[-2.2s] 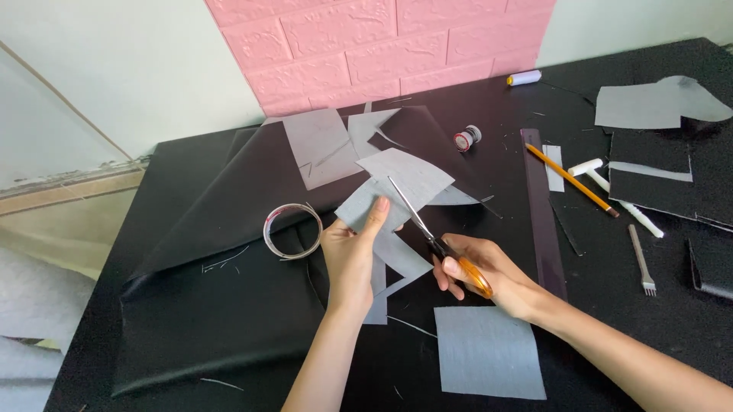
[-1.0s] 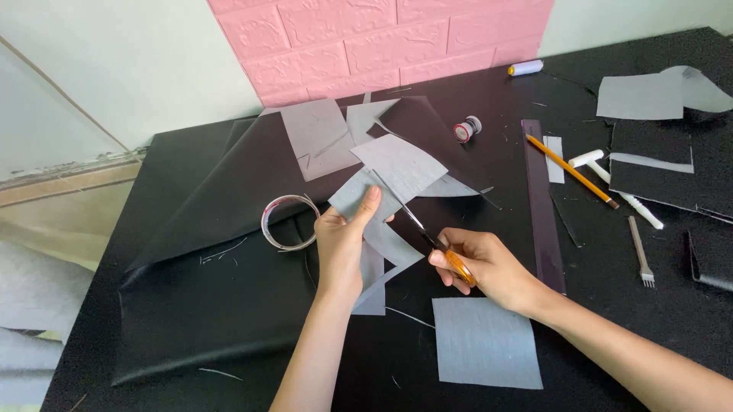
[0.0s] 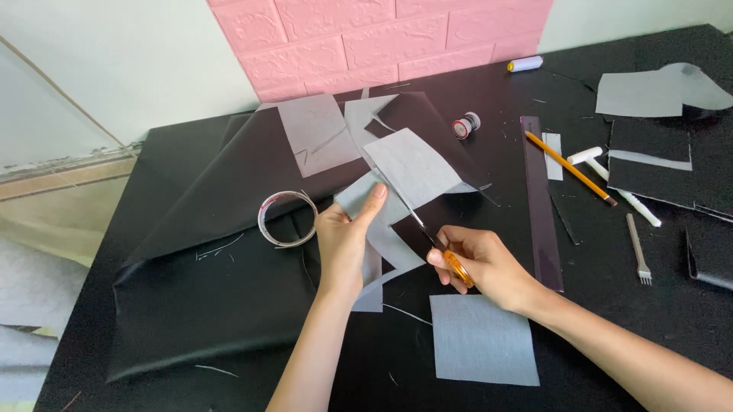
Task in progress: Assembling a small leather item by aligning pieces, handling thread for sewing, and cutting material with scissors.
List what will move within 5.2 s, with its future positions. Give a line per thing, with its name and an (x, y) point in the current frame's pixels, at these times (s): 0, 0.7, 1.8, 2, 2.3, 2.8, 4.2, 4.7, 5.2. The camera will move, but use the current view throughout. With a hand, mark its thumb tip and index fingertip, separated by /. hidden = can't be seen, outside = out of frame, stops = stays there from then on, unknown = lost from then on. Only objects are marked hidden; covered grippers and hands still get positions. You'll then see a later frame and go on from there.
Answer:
orange-handled scissors: (426, 231) (424, 230) (428, 231) (428, 231) (427, 231) (424, 232) (428, 231) (462, 189) (470, 174)
small black-and-gray leather rectangle: (412, 167) (405, 169) (418, 178) (414, 179) (409, 180) (399, 187) (407, 203) (422, 210) (422, 210)
irregular gray leather scrap: (380, 230) (382, 232) (389, 235) (389, 235) (389, 235) (385, 239) (396, 240) (392, 257) (367, 267)
left hand: (392, 188)/(382, 188) (393, 186)/(384, 189) (398, 185)/(391, 195) (397, 185)/(390, 191) (400, 183)/(393, 188) (393, 189)/(389, 198) (397, 192)/(398, 195) (405, 209)/(405, 214) (403, 219)/(375, 186)
right hand: (426, 255)/(438, 270) (429, 251)/(441, 273) (429, 248)/(444, 274) (430, 249)/(444, 274) (431, 248)/(443, 274) (427, 252)/(443, 276) (429, 244)/(446, 276) (457, 221)/(466, 235) (478, 202)/(476, 190)

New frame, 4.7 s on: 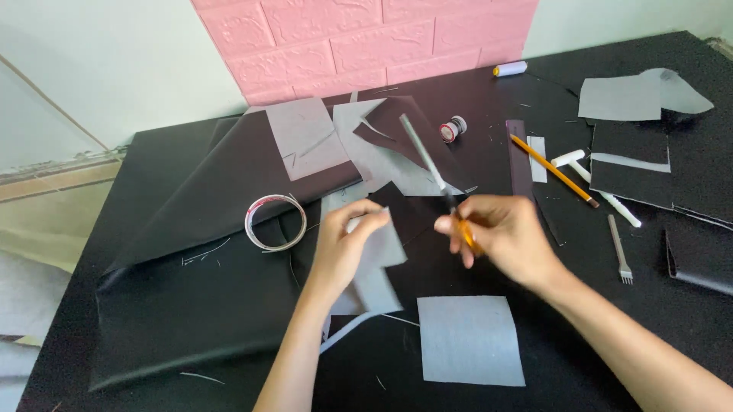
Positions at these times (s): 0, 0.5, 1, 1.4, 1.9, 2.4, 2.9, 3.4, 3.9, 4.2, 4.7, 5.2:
orange-handled scissors: (446, 192) (454, 178) (454, 177) (443, 180) (464, 167) (461, 172) (501, 145) (516, 143) (514, 145) (519, 140) (481, 160) (490, 164)
small black-and-gray leather rectangle: (409, 213) (409, 213) (417, 222) (423, 218) (409, 205) (424, 224) (453, 198) (478, 192) (480, 193) (491, 190) (467, 222) (451, 218)
irregular gray leather scrap: (376, 261) (355, 272) (352, 265) stops
gray leather square: (470, 340) (470, 340) (470, 340) (470, 340) (470, 340) (470, 340) (470, 340) (470, 340) (478, 334) (425, 243) (439, 220) (428, 215)
left hand: (389, 213)/(390, 218) (388, 223)/(361, 190) (391, 215)/(376, 196) (379, 195)/(386, 192) (396, 210)/(382, 202) (415, 216)/(409, 210) (433, 256)/(419, 251) (469, 326)/(464, 293) (471, 327)/(469, 280) (432, 231)/(416, 203) (449, 209)/(440, 197) (425, 202)/(416, 189)
right hand: (440, 224)/(450, 238) (461, 205)/(460, 193) (442, 212)/(447, 197) (435, 223)/(436, 210) (451, 188)/(442, 191) (447, 206)/(446, 202) (475, 176)/(475, 180) (487, 171)/(490, 178) (488, 172)/(487, 178) (495, 166)/(490, 175) (461, 195)/(469, 194) (461, 190)/(462, 188)

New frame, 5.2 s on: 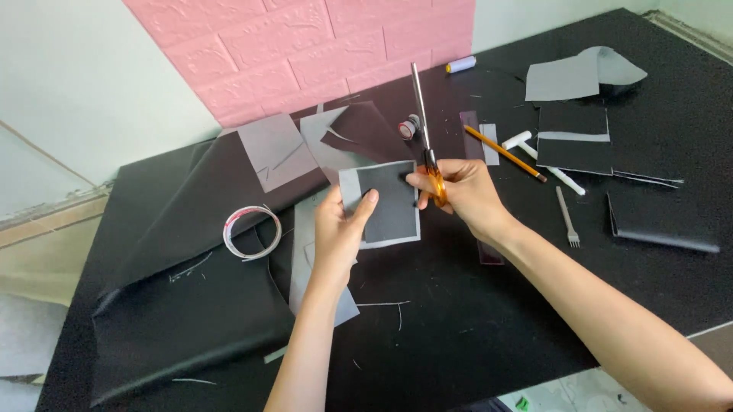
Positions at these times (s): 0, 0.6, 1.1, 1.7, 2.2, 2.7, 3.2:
orange-handled scissors: (428, 152) (428, 153) (426, 156) (446, 145) (437, 140) (428, 155) (425, 175)
small black-and-gray leather rectangle: (387, 203) (389, 206) (388, 205) (387, 175) (399, 194) (386, 205) (363, 200)
gray leather square: (378, 205) (378, 208) (376, 209) (374, 170) (387, 181) (384, 191) (365, 186)
right hand: (405, 179)/(410, 178) (409, 181)/(412, 178) (408, 185)/(412, 180) (412, 167)/(415, 175) (420, 166)/(424, 166) (411, 194)/(416, 184) (393, 204)/(403, 206)

